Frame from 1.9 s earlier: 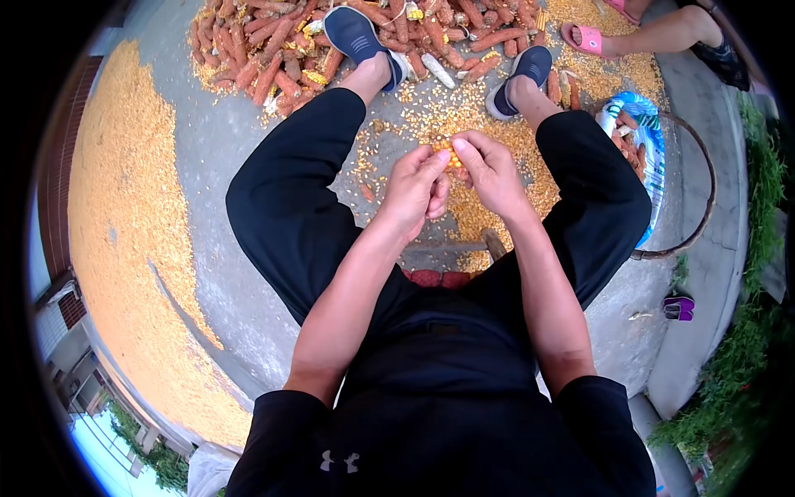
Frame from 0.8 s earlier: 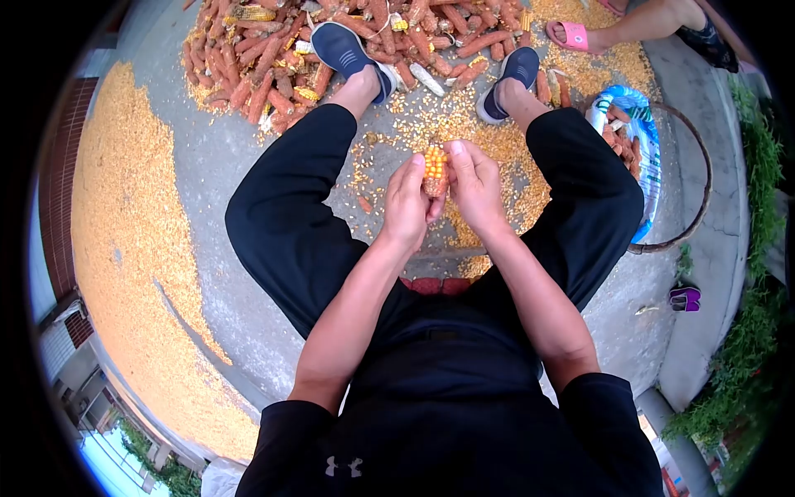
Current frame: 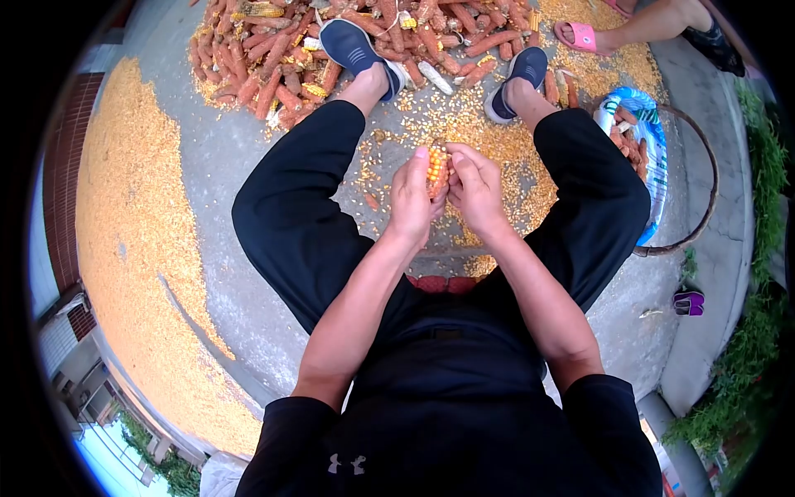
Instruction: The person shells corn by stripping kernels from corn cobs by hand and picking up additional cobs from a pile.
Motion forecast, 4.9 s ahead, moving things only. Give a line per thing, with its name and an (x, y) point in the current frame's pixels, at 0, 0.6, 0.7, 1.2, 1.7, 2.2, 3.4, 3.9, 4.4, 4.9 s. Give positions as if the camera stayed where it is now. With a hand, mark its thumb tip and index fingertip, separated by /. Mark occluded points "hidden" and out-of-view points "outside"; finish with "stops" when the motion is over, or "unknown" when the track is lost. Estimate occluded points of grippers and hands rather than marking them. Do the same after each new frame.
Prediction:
left hand: (416, 148)/(440, 177) (418, 148)/(442, 177) (420, 146)/(444, 174) (430, 155)/(445, 167) (432, 160)/(445, 165) (418, 160)/(434, 177) (444, 167)/(447, 157) (457, 170)/(438, 164) (459, 178)/(449, 167) (462, 182)/(456, 168)
right hand: (452, 159)/(441, 156) (453, 152)/(438, 161) (454, 151)/(440, 162) (453, 157)/(438, 159) (451, 162)/(447, 173) (446, 162)/(442, 154) (451, 155)/(438, 156) (459, 153)/(430, 159) (443, 163)/(440, 157) (451, 161)/(444, 161)

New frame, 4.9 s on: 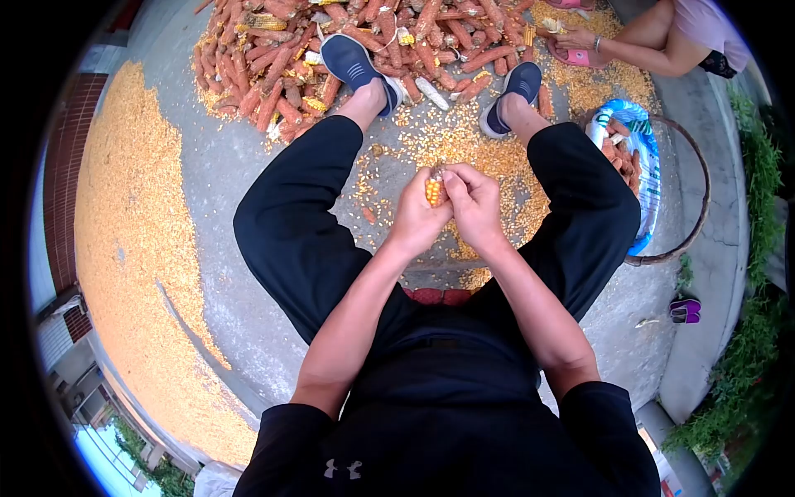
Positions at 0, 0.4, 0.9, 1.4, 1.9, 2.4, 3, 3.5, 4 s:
left hand: (456, 196)/(451, 182) (464, 199)/(457, 182) (432, 170)/(442, 165) (424, 166)/(432, 183) (409, 166)/(427, 182) (411, 172)/(418, 193) (407, 169)/(413, 190) (419, 172)/(432, 183) (419, 179)/(435, 187)
right hand: (446, 176)/(439, 175) (458, 174)/(447, 174) (456, 169)/(453, 157) (430, 185)/(432, 172) (438, 185)/(437, 171) (437, 186)/(435, 192) (439, 186)/(431, 186) (446, 175)/(444, 193) (449, 176)/(443, 192)

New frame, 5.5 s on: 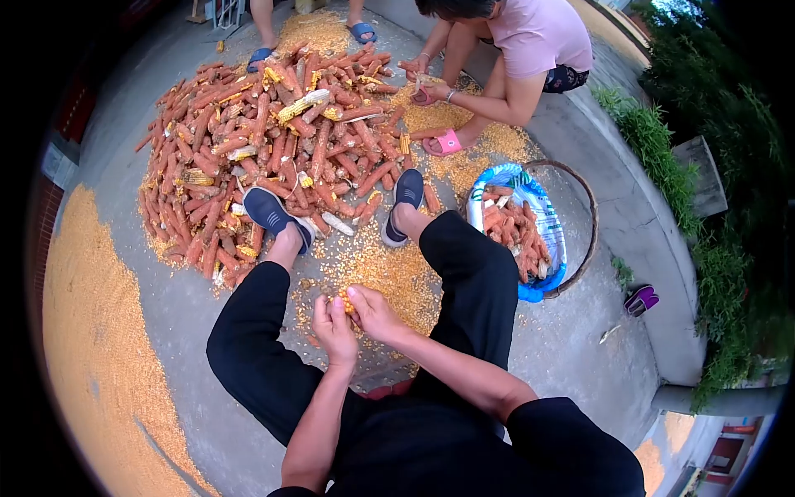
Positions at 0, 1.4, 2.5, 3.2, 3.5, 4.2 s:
left hand: (335, 299)/(339, 304) (336, 302)/(346, 304) (339, 304)/(346, 305) (359, 301)/(354, 297) (339, 291)/(340, 293) (337, 297)/(341, 290)
right hand: (349, 291)/(350, 308) (354, 295)/(353, 308) (352, 289)/(354, 307) (361, 277)/(354, 298) (347, 285)/(346, 293) (345, 289)/(351, 298)

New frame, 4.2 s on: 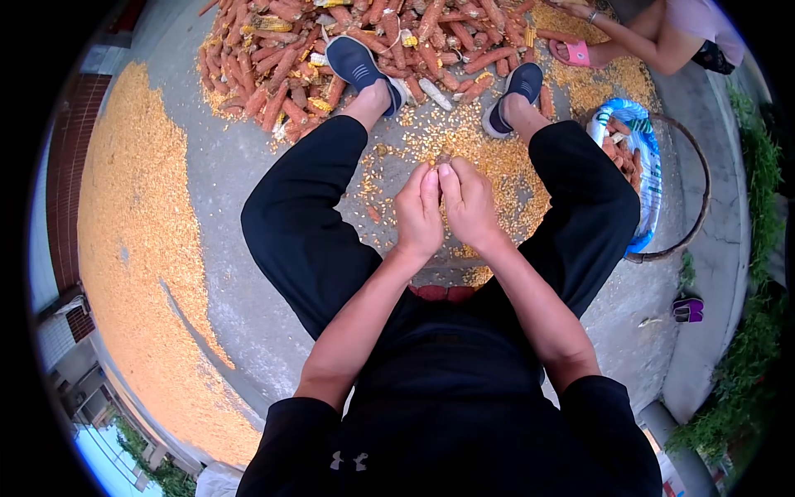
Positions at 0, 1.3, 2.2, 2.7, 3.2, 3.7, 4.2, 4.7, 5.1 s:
short corn cob with yellow kernels: (440, 171) (441, 179) (444, 168) (437, 175) (587, 140) hidden hidden hidden hidden
reddish corn cob with a few pale kernels: hidden hidden hidden hidden hidden hidden (366, 138) (366, 138) (375, 125)
left hand: (434, 173)/(439, 166) (441, 167)/(448, 155) (428, 167)/(439, 157) (418, 169)/(438, 183) (456, 224)/(447, 228) (460, 213)/(452, 215) (459, 221)/(452, 222) (402, 139)/(393, 137) (382, 138)/(376, 114)
right hand: (446, 166)/(448, 179) (455, 159)/(463, 178) (463, 162)/(452, 160) (442, 180)/(437, 165) (596, 137)/(592, 123) (643, 181)/(643, 184) (640, 190)/(641, 193) (629, 190)/(633, 189) (625, 199)/(629, 196)

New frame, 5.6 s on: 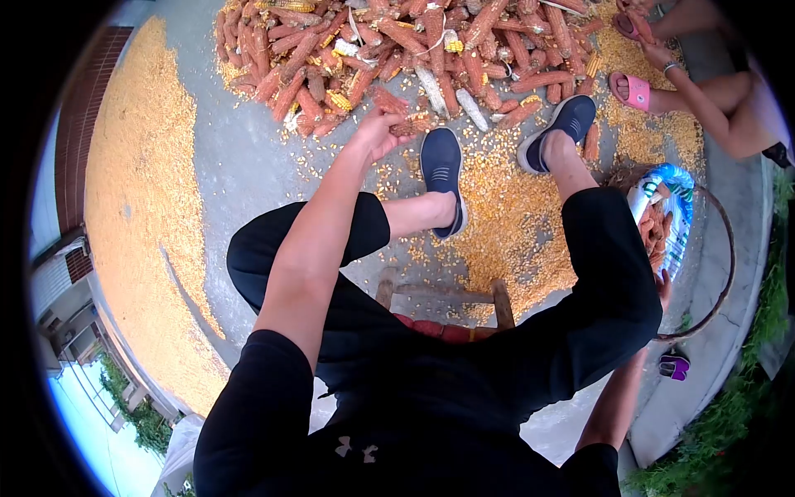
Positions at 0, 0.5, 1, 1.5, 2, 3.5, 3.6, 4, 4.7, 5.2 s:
reddish corn cob with a few pale kernels: (414, 125) (520, 264) (524, 289) (505, 317) (518, 310) (465, 278) (462, 279) (444, 287) (442, 297) (438, 286)
bare reddish corn cob: (390, 103) (451, 204) (440, 206) (608, 146) hidden hidden hidden hidden hidden hidden
left hand: (405, 114)/(406, 103) (490, 249)/(489, 205) (467, 258)/(475, 241) (624, 232)/(610, 214) (555, 265)/(560, 236) (457, 292)/(458, 294) (450, 290)/(458, 280) (432, 259)/(438, 264) (440, 266)/(442, 280) (428, 255)/(435, 266)
right hand: (655, 275)/(660, 268) (566, 280)/(580, 242) (557, 295)/(555, 275) (531, 303)/(523, 287) (560, 296)/(542, 283) (476, 283)/(487, 262) (472, 289)/(486, 275) (449, 303)/(463, 291) (448, 295)/(451, 290) (459, 288)/(458, 273)

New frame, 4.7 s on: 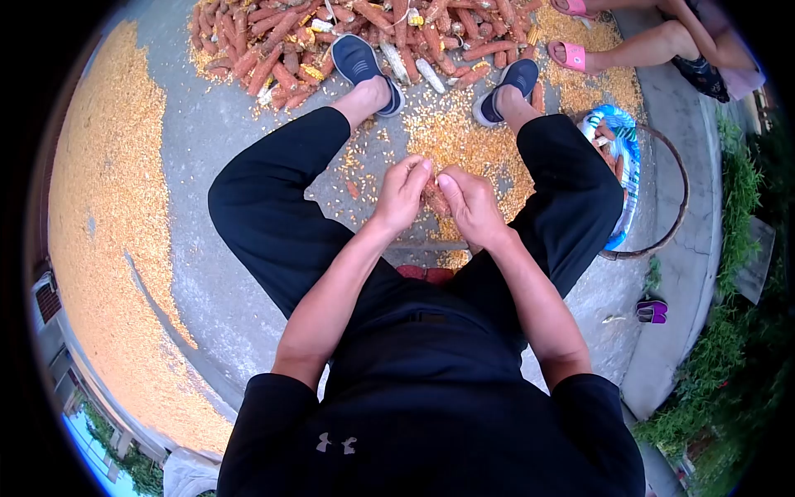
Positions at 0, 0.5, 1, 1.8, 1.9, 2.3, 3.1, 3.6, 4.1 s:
reddish corn cob with a few pale kernels: (434, 191) (429, 180) (426, 182) (430, 179) (429, 175) (431, 166) (662, 162) hidden hidden
left hand: (428, 164)/(430, 180) (417, 154)/(423, 165) (418, 157)/(422, 163) (421, 162)/(422, 154) (414, 158)/(414, 149) (414, 171)/(409, 149) (413, 160)/(416, 128) (402, 127)/(403, 117) (386, 92)/(386, 85)
right hand: (441, 180)/(441, 183) (450, 172)/(445, 168) (440, 186)/(440, 175) (455, 178)/(454, 167) (459, 176)/(456, 159) (443, 186)/(448, 164) (672, 180)/(671, 167) (629, 206)/(629, 207) (600, 200)/(601, 199)

